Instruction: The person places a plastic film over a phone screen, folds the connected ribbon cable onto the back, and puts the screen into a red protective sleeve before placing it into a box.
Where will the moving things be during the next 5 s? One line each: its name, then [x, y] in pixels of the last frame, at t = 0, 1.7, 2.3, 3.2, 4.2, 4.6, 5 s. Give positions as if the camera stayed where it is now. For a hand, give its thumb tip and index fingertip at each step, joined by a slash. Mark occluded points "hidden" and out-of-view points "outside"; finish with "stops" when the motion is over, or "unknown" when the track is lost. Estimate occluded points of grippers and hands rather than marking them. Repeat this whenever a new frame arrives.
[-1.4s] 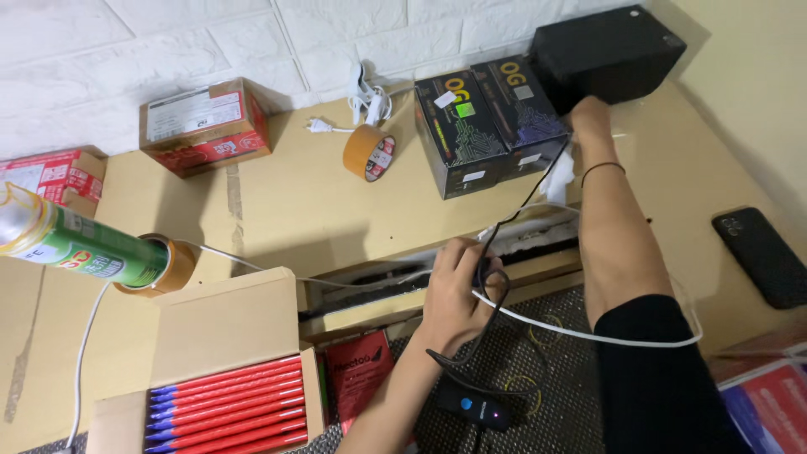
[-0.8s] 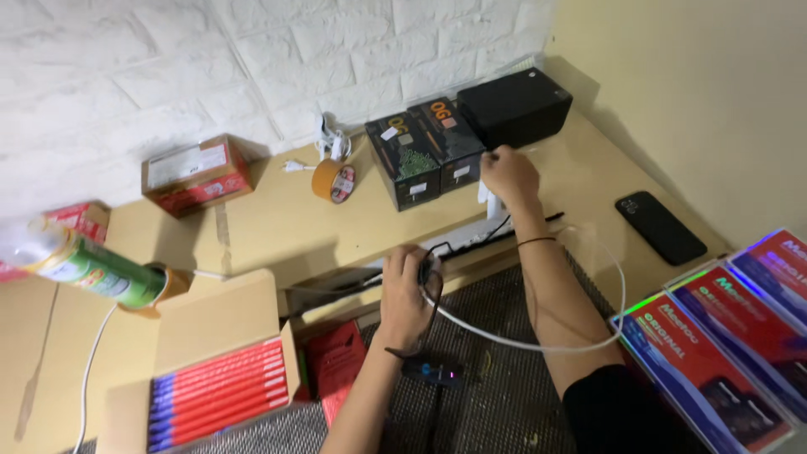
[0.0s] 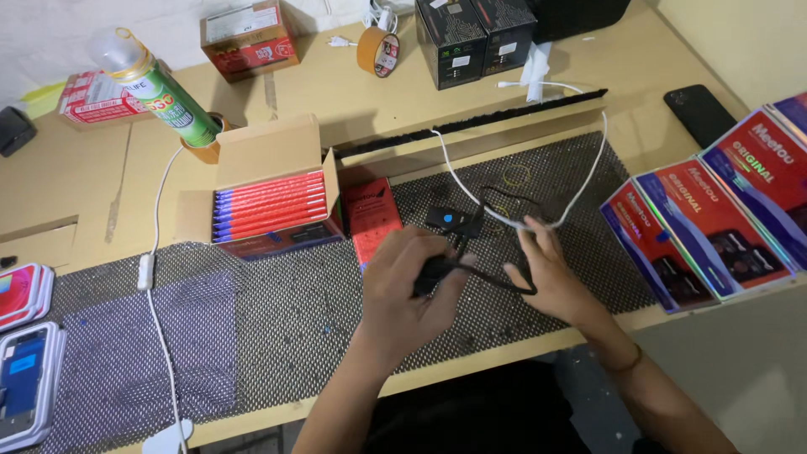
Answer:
red protective sleeve: [373, 221] [373, 221] [373, 221] [365, 249] [388, 257] [419, 255] [400, 269]
small black barcode scanner: [454, 221] [454, 221] [454, 221] [454, 221] [439, 250] hidden hidden
white charging cable: [536, 227] hidden [494, 262] [516, 250] [530, 237] stops
long cardboard flap: [467, 134] [467, 134] [473, 166] [463, 170] stops
left hand: [472, 262]/[456, 257] [488, 217]/[477, 175] [425, 182]/[420, 160] [402, 259]/[397, 261] [386, 268]/[374, 261] [399, 264]/[387, 235] [429, 288]/[398, 225]

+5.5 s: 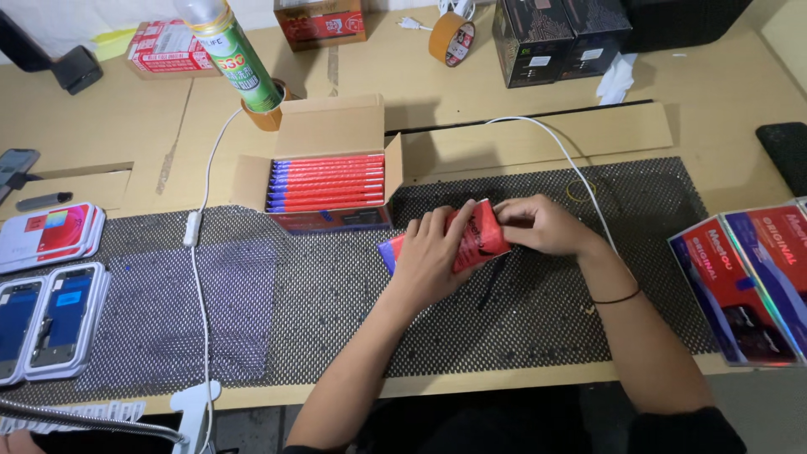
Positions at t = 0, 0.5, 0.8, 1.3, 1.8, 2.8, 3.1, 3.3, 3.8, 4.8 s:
phone screen with ribbon cable: hidden [562, 179] [496, 249] [451, 232] [426, 263] [441, 208] [447, 191] [449, 192] [450, 191] [443, 183]
printed clear plastic film: hidden [562, 179] [496, 249] [451, 232] [426, 263] [438, 238] [421, 263] [410, 271] [397, 251] [513, 278]
red protective sleeve: [454, 240] [443, 233] [416, 262] stops
left hand: [476, 271]/[470, 202] [479, 274]/[455, 199] [474, 243]/[475, 208] [436, 226]/[435, 214] [428, 209]/[423, 194] [446, 264]/[446, 269] [422, 297]/[407, 304] [400, 312]/[385, 312] [369, 278]/[358, 275] [613, 329]/[621, 300]
right hand: [496, 233]/[493, 235] [625, 138]/[616, 149] [507, 206]/[511, 208] [463, 286]/[462, 275] [442, 318]/[438, 315] [443, 278]/[450, 284] [450, 269]/[452, 263] [449, 266]/[451, 264] [448, 263]/[457, 265] [475, 217]/[465, 243]

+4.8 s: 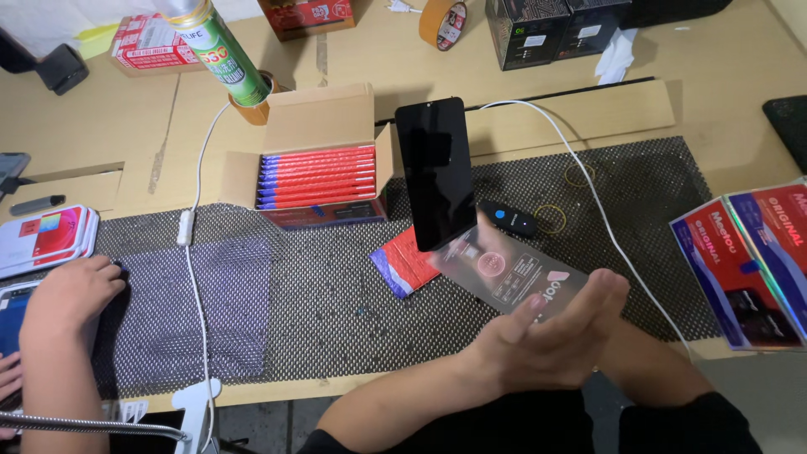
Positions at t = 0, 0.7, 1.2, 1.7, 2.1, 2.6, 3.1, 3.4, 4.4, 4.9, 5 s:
phone screen with ribbon cable: [436, 174] [454, 166] [446, 168] [444, 162] [451, 162] [448, 168] [441, 179] [437, 183] [438, 177] [424, 173] [424, 173]
printed clear plastic film: [507, 274] [504, 296] [486, 294] [455, 198] [451, 159] [448, 166] [442, 179] [437, 183] hidden hidden hidden
left hand: [611, 325]/[620, 294] [575, 368]/[575, 349] [550, 348]/[543, 353] [454, 220]/[451, 233] [438, 253]/[449, 243] [422, 229]/[447, 205] [409, 192]/[435, 150] [404, 170]/[422, 118] [440, 215]/[446, 179] [406, 200]/[413, 167] [406, 197]/[412, 165]
right hand: [471, 208]/[460, 236] [472, 192]/[468, 216] [465, 191]/[457, 224] [460, 242]/[452, 205] [460, 229]/[451, 197] [461, 237]/[450, 211] [457, 245]/[445, 223] [453, 246]/[441, 226] [448, 245]/[458, 207] [447, 243]/[460, 211] [449, 246]/[458, 217]

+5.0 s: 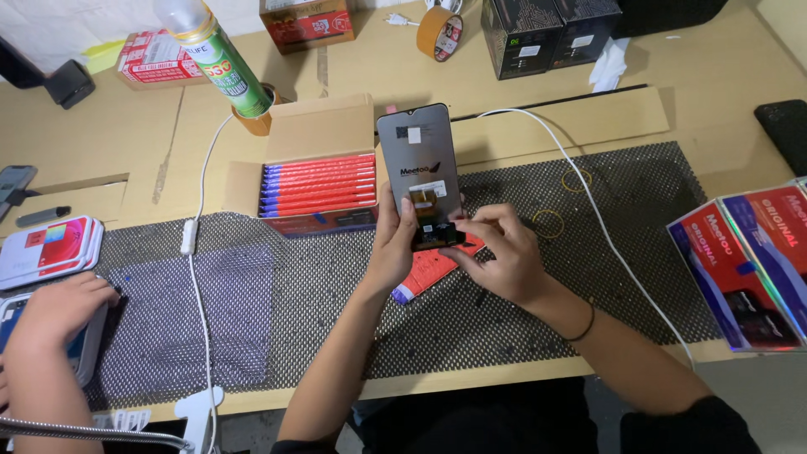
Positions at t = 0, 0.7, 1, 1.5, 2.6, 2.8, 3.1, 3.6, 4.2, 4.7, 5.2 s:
phone screen with ribbon cable: [421, 177] [421, 174] [429, 172] [432, 174] [441, 175] [449, 177] [446, 178] [395, 155] [354, 145] [392, 151] [379, 149]
left hand: [404, 201]/[410, 170] [447, 239]/[425, 182] [432, 212]/[437, 205] [432, 220]/[434, 218] [434, 221]/[439, 222] [440, 222]/[443, 223] [437, 221]/[441, 221] [391, 203]/[400, 192] [351, 194]/[361, 176] [378, 194]/[390, 172] [375, 194]/[383, 171]
right hand: [446, 247]/[455, 219] [462, 234]/[453, 224] [459, 226]/[448, 217] [446, 254]/[444, 224] [444, 255]/[447, 222] [435, 260]/[449, 221] [430, 263]/[446, 221] [424, 281]/[432, 258] [413, 305]/[405, 292] [414, 328]/[401, 309] [418, 326]/[410, 308]

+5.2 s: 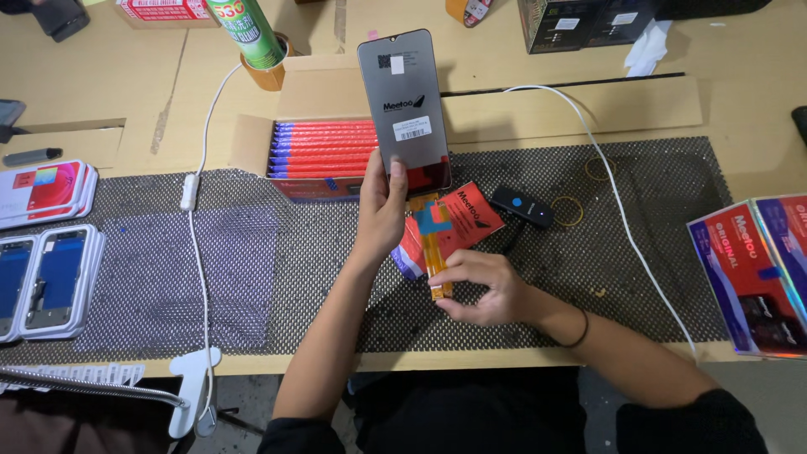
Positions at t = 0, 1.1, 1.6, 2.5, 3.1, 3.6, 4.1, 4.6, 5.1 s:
phone screen with ribbon cable: [405, 113] [408, 116] [407, 115] [440, 130] [433, 127] [434, 134] [429, 135] [427, 134] [421, 132]
small black barcode scanner: [522, 206] [522, 206] [522, 206] [522, 206] [522, 206] [514, 204] [516, 199] [509, 189] [529, 207]
left hand: [396, 162]/[406, 138] [399, 164]/[407, 139] [398, 163]/[407, 136] [426, 181]/[436, 159] [420, 177]/[434, 156] [407, 175]/[429, 159] [421, 176]/[427, 157] [430, 178]/[425, 160] [446, 184]/[422, 158]
right hand: [432, 304]/[425, 285] [454, 297]/[434, 281] [453, 302]/[431, 286] [466, 229]/[463, 221] [463, 229]/[459, 219] [506, 222]/[520, 200] [508, 210]/[511, 193] [495, 202]/[498, 176] [517, 209]/[514, 200]

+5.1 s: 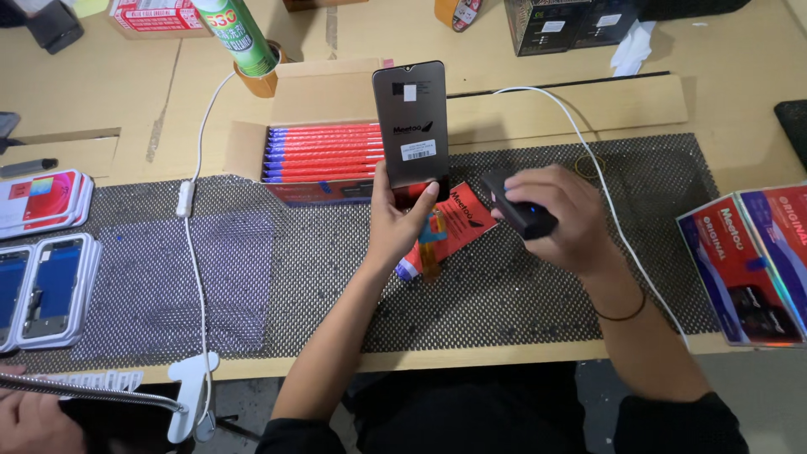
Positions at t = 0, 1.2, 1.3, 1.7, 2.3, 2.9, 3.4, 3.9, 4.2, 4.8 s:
phone screen with ribbon cable: [412, 134] [418, 136] [418, 137] [417, 134] [419, 137] [443, 149] [495, 187] [549, 146] [540, 143] [531, 146]
red protective sleeve: [451, 227] [451, 227] [451, 227] [451, 227] [451, 227] [451, 227] [451, 227] [453, 220] [456, 220] [454, 205]
small black barcode scanner: [520, 204] [542, 285] [543, 284] [539, 285] [525, 177] [515, 176] [532, 175] [565, 173] stops
left hand: [438, 183]/[414, 159] [439, 180]/[418, 160] [440, 181]/[418, 161] [441, 182]/[419, 162] [436, 180]/[419, 162] [449, 194]/[437, 174] [475, 217]/[475, 209] [485, 254]/[446, 194] [482, 243]/[459, 186] [485, 232]/[448, 162]
right hand: [508, 206]/[504, 197] [546, 294]/[511, 282] [548, 292]/[510, 283] [544, 295]/[509, 287] [511, 187]/[516, 176] [502, 185]/[505, 171] [518, 163]/[524, 116] [581, 135]/[593, 115] [580, 133]/[598, 113] [572, 133]/[594, 107]

